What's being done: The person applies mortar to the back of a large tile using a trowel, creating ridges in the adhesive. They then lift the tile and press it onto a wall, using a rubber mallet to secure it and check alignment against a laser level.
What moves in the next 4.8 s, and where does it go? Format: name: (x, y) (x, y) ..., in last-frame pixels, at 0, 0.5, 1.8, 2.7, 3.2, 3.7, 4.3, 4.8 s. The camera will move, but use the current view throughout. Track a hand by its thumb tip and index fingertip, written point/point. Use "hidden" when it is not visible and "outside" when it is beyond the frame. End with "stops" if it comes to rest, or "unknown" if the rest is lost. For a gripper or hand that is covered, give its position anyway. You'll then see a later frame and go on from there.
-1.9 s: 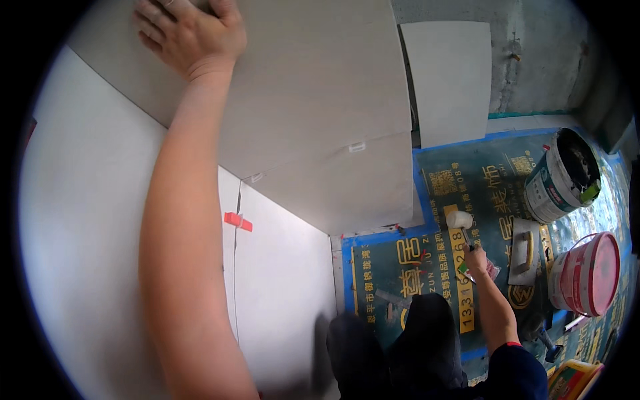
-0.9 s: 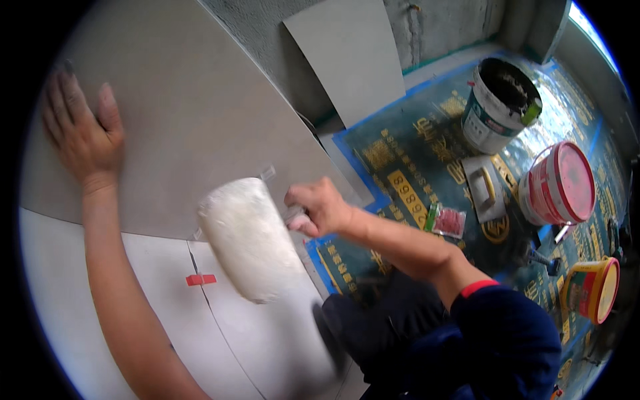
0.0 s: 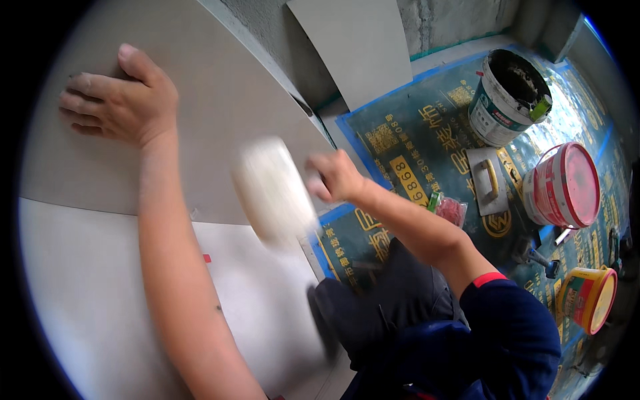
white rubber mallet: (276, 192) (258, 196) (244, 141) (247, 142) (104, 115) hidden (43, 186) (497, 399)
left hand: (140, 47)/(77, 78) (136, 51)/(80, 76) (126, 107)/(74, 98) (120, 85)/(74, 76) unknown
right hand: (295, 188)/(311, 173) (289, 205)/(296, 184) (294, 167)/(323, 170) (286, 177)/(315, 180) (119, 158)/(202, 190) unknown

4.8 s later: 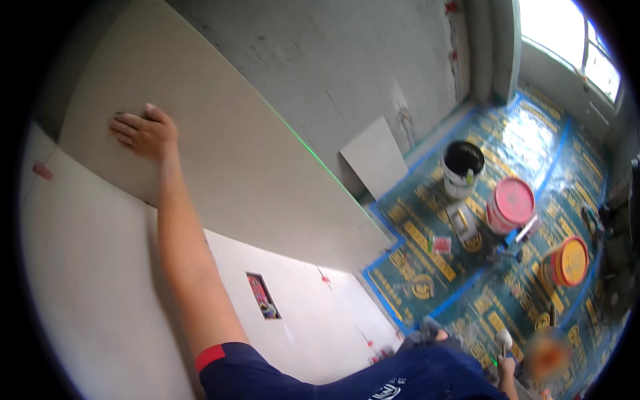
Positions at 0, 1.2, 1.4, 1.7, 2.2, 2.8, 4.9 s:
white rubber mallet: (504, 340) (501, 358) (502, 354) hidden hidden hidden (495, 341)
left hand: (158, 101)/(123, 113) (190, 135)/(160, 139) (175, 137)/(144, 141) (191, 139)/(157, 145) (194, 136)/(162, 140) unknown
right hand: (506, 354)/(511, 361) (502, 369)/(501, 380) (496, 367)/(501, 368) (491, 343)/(491, 350) (495, 344)/(495, 344) (495, 359)/(496, 357) (495, 355)/(494, 367)

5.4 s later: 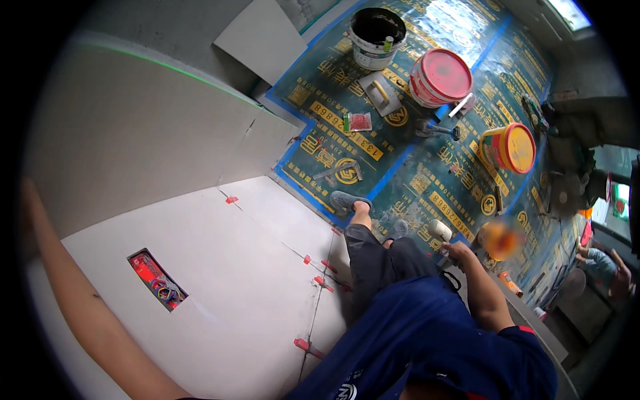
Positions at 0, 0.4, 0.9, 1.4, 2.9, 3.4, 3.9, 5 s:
white rubber mallet: (440, 232) (422, 191) (391, 146) (400, 136) (340, 140) stops
green-handled trowel: (388, 43) (388, 43) (388, 43) (388, 43) hidden hidden (385, 37) (303, 158)
right hand: (443, 242)/(450, 257) (427, 204)/(441, 217) (394, 162)/(411, 174) (404, 150)/(418, 153) (396, 53)/(394, 49) (432, 43)/(430, 37) (417, 38)/(417, 40) (329, 146)/(331, 144)

